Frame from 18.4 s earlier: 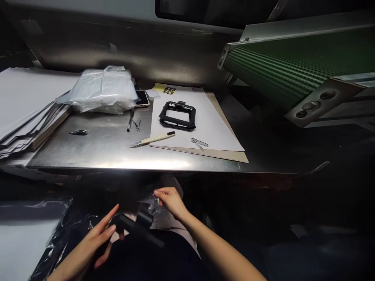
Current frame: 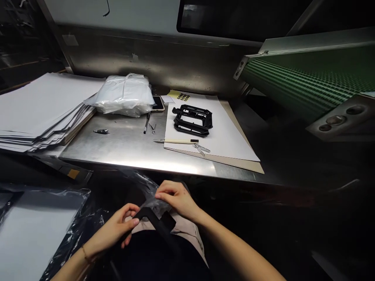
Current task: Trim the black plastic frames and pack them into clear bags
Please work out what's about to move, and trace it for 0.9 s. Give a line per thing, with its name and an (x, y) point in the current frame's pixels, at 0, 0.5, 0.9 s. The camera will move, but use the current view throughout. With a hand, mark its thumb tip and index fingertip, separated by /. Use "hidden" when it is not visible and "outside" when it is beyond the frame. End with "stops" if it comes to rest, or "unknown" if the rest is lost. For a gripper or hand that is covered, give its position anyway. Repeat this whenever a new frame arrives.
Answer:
black plastic frame: (155, 225) (146, 225) (141, 234)
clear plastic bag: (148, 194) (157, 221) (142, 231)
left hand: (140, 216)/(141, 211) (135, 218)/(130, 215) (121, 231)/(111, 245)
right hand: (155, 195)/(155, 199) (133, 267)/(125, 267) (163, 250)/(158, 251)

